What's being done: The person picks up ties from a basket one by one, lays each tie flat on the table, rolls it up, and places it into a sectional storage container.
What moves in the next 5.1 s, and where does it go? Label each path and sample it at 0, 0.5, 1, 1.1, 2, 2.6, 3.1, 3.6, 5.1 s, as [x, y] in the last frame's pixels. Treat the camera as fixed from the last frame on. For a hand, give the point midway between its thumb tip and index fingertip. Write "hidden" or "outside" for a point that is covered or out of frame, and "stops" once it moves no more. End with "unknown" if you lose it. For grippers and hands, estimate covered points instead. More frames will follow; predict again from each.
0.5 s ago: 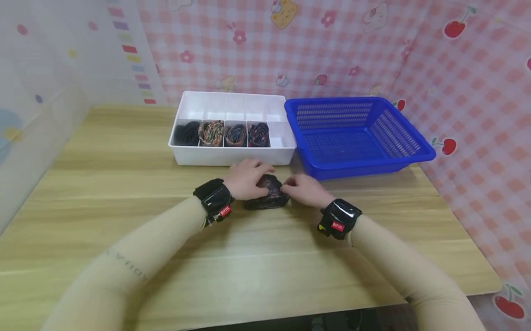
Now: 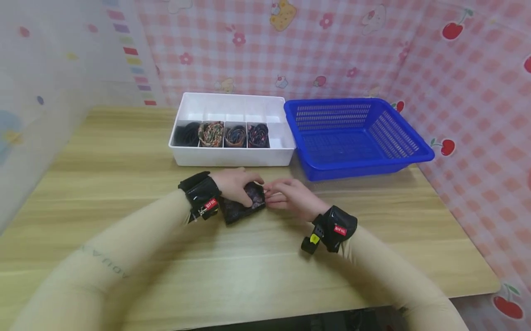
dark patterned tie: [244, 202] [229, 205] [216, 203] [218, 203] [282, 139] stops
left hand: [256, 191] [237, 195] [231, 192] [233, 191] [280, 126] [281, 124] [170, 127] [179, 146] [180, 119]
right hand: [266, 188] [251, 184] [241, 187] [245, 184] [273, 177] [273, 177] [291, 162] [291, 147] [272, 143]

